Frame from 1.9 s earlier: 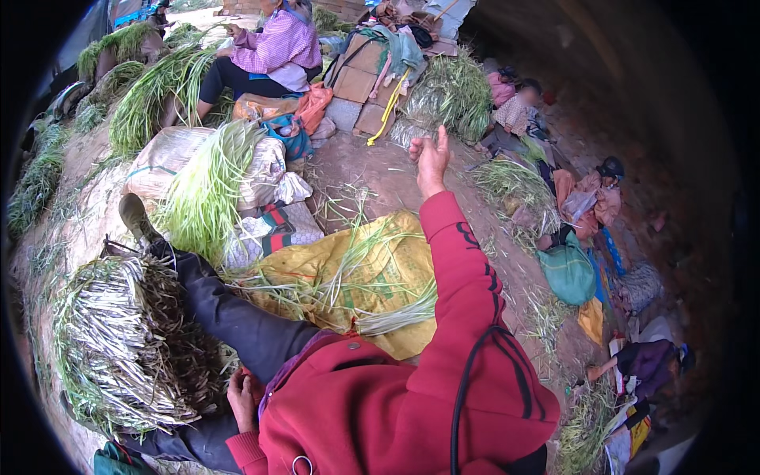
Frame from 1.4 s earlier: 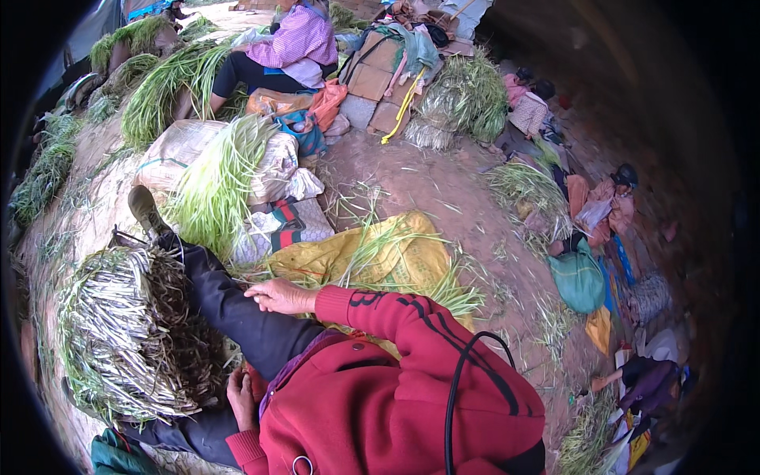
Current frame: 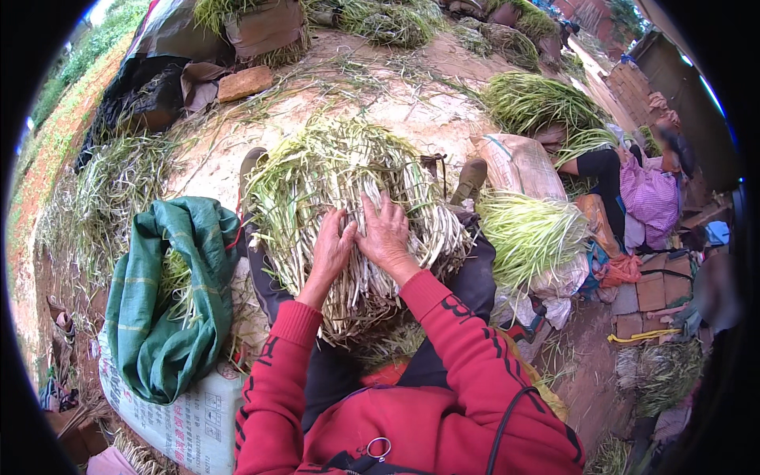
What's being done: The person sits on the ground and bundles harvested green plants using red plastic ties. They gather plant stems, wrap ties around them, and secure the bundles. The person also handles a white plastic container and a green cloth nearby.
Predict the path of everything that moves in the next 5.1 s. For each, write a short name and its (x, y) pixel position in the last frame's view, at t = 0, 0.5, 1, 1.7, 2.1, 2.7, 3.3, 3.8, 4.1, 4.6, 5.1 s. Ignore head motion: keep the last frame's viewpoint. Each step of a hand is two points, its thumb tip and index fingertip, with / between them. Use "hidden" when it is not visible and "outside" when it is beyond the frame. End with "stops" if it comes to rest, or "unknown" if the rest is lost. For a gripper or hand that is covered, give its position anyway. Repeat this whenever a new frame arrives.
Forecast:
red plastic tie: hidden hidden hidden (484, 327) (474, 326) (518, 347) (429, 397) (448, 384) (458, 369) (471, 364) (460, 380)
left hand: (353, 224)/(342, 210) (340, 229)/(328, 214) (347, 230)/(324, 208) (352, 229)/(338, 211) (336, 226)/(318, 207) (473, 376)/(473, 381) (420, 387)/(426, 366) (434, 360)/(440, 354) (442, 357)/(447, 358) (454, 370)/(451, 368) (430, 384)/(446, 377)
right hand: (355, 231)/(366, 192) (355, 218)/(368, 195) (362, 211)/(372, 192) (485, 347)/(490, 341) (479, 332)/(482, 334) (512, 349)/(506, 347) (443, 398)/(432, 400) (471, 384)/(462, 381) (484, 378)/(475, 378) (473, 388)/(476, 383) (441, 381)/(439, 382)

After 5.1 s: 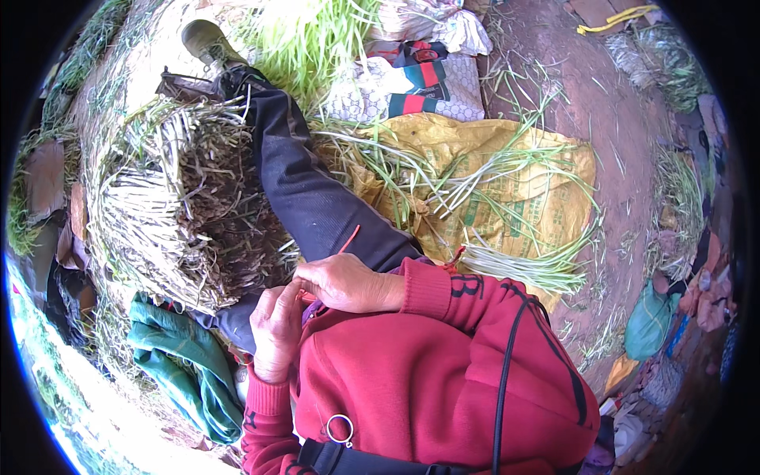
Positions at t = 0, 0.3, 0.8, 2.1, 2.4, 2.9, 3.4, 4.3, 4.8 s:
red plastic tie: (332, 259) (317, 263) (258, 302) (234, 340) (233, 322) (245, 328) (248, 336) (227, 352) (228, 435)
left hand: (297, 296)/(297, 282) (284, 305)/(283, 295) (270, 339)/(289, 338) (254, 334)/(254, 332) (253, 321)/(252, 317) (253, 320)/(249, 316) (256, 326)/(252, 321) (235, 348)/(237, 344) outside
right hand: (300, 286)/(307, 283) (295, 301)/(301, 294) (277, 332)/(269, 336) (259, 343)/(254, 338) (253, 322)/(253, 321) (246, 307)/(246, 300) (247, 318)/(250, 313) (240, 333)/(242, 338) outside

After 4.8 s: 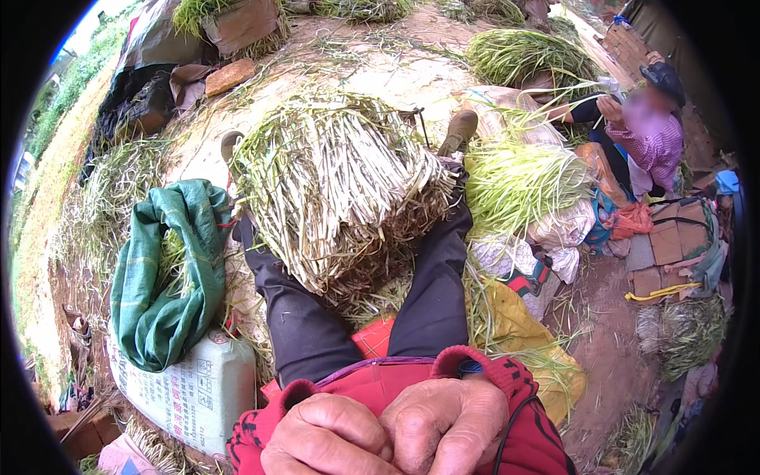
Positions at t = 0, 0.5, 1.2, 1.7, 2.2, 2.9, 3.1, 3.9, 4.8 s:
red plastic tie: (372, 366) outside outside outside (468, 329) (468, 300) (498, 326) (577, 286) hidden
left hand: outside outside outside outside (414, 344)/(420, 346) (422, 336)/(424, 340) (457, 347)/(457, 350) (473, 396)/(472, 382) (502, 295)/(508, 285)
right hand: outside outside outside outside (418, 348)/(401, 333) (489, 276)/(465, 298) (521, 311)/(500, 314) (582, 286)/(578, 278) (513, 310)/(510, 318)

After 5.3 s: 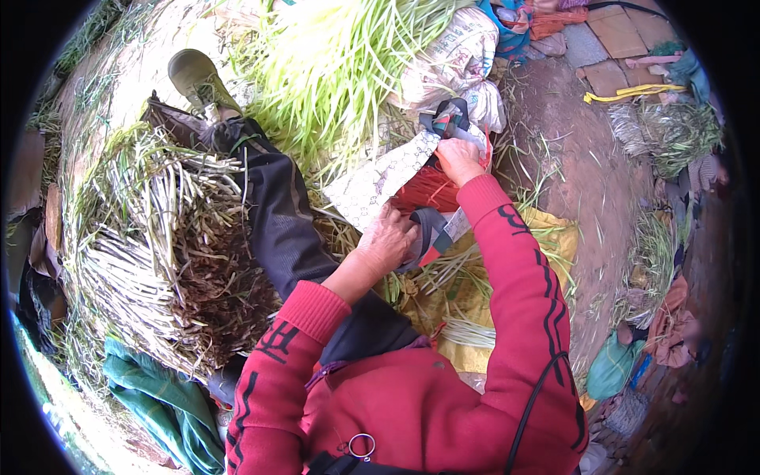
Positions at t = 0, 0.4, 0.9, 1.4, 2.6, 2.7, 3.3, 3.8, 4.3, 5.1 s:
white patterned tote bag with red-green stripe: (404, 196) (416, 195) (419, 193) (422, 195) (442, 182) (448, 178) (436, 166) (441, 171) (440, 178) (431, 162)
bunch of red plastic ties: (427, 190) (435, 184) (440, 178) (439, 184) (446, 160) (451, 148) (444, 171) (449, 171) (445, 169) (443, 178)
left hand: (407, 250)/(410, 229) (400, 250)/(397, 239) (401, 240)/(408, 222) (376, 211)/(396, 171) (392, 190)/(392, 145) (396, 186)/(394, 140) (392, 187)/(388, 144) (384, 196)/(387, 149) (373, 195)/(386, 147) (386, 191)/(391, 144)
right hand: (437, 152)/(442, 153) (462, 173)/(464, 173) (429, 218)/(431, 216) (435, 217)/(435, 206) (475, 168)/(477, 156) (482, 161)/(485, 147) (441, 195)/(438, 165) (417, 184)/(426, 158) (483, 172)/(486, 168) (383, 189)/(383, 182)

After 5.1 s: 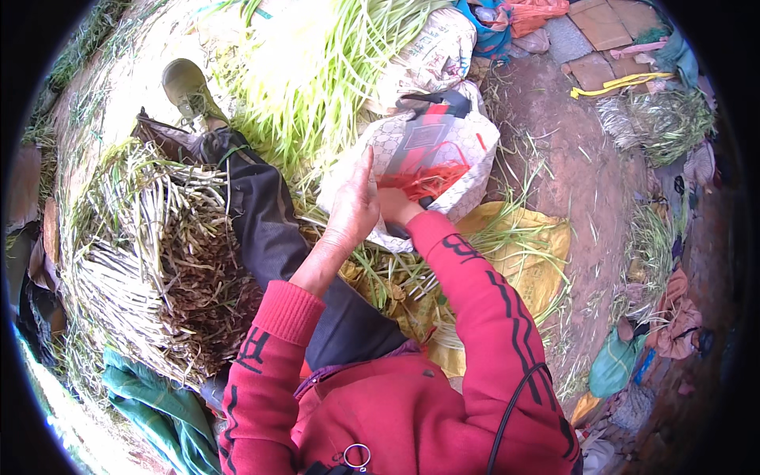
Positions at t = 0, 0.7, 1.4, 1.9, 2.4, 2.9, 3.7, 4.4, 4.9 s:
red plastic tie: hidden hidden (439, 142) (442, 200) (429, 128) (202, 421) (184, 470) (207, 460) (236, 456)
white patterned tote bag with red-green stripe: (413, 166) (409, 183) (396, 186) (408, 180) (392, 179) stops
bunch of red plastic ties: (424, 182) (404, 193) (404, 193) (404, 193) hidden hidden hidden hidden hidden
left hand: (366, 197)/(369, 150) (363, 200)/(360, 152) (363, 203)/(362, 156) (368, 202)/(368, 157) (381, 219)/(354, 148) (201, 423)/(200, 403) (184, 466)/(182, 456) (233, 467)/(232, 461) (240, 458)/(232, 459)
right hand: (368, 196)/(368, 189) (444, 164)/(441, 160) (459, 120)/(458, 119) (428, 200)/(422, 203) (427, 174)/(420, 183) (257, 438)/(259, 434) (184, 472)/(173, 474) (269, 471)/outside (234, 453)/(232, 450)

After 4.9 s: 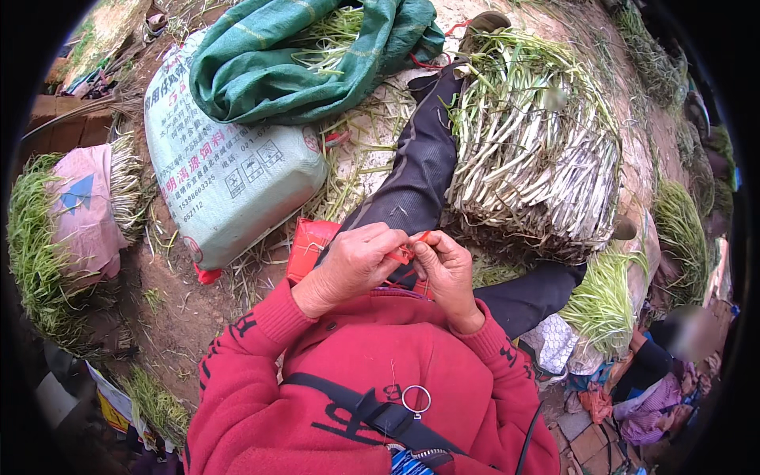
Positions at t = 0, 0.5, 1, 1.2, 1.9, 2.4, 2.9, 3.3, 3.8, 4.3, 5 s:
red plastic tie: (410, 248) (397, 232) (428, 246) (431, 253) (451, 277) (444, 281) (451, 282) (449, 271) (481, 296) (615, 455) (588, 425)
left hand: (399, 250)/(404, 239) (384, 232)/(402, 217) (420, 247)/(414, 252) (431, 254)/(430, 259) (443, 289)/(443, 287) (432, 289)/(436, 284) (441, 291)/(448, 282) (441, 285)/(445, 279) (466, 309)/(468, 305) (505, 466)/(517, 461) outside
right hand: (416, 247)/(412, 238) (396, 224)/(412, 191) (428, 249)/(430, 227) (440, 266)/(445, 252) (441, 308)/(443, 303) (451, 298)/(442, 292) (448, 292)/(443, 288) (442, 294)/(438, 287) (473, 316)/(468, 313) (527, 472)/(524, 470) (503, 474)/(509, 470)

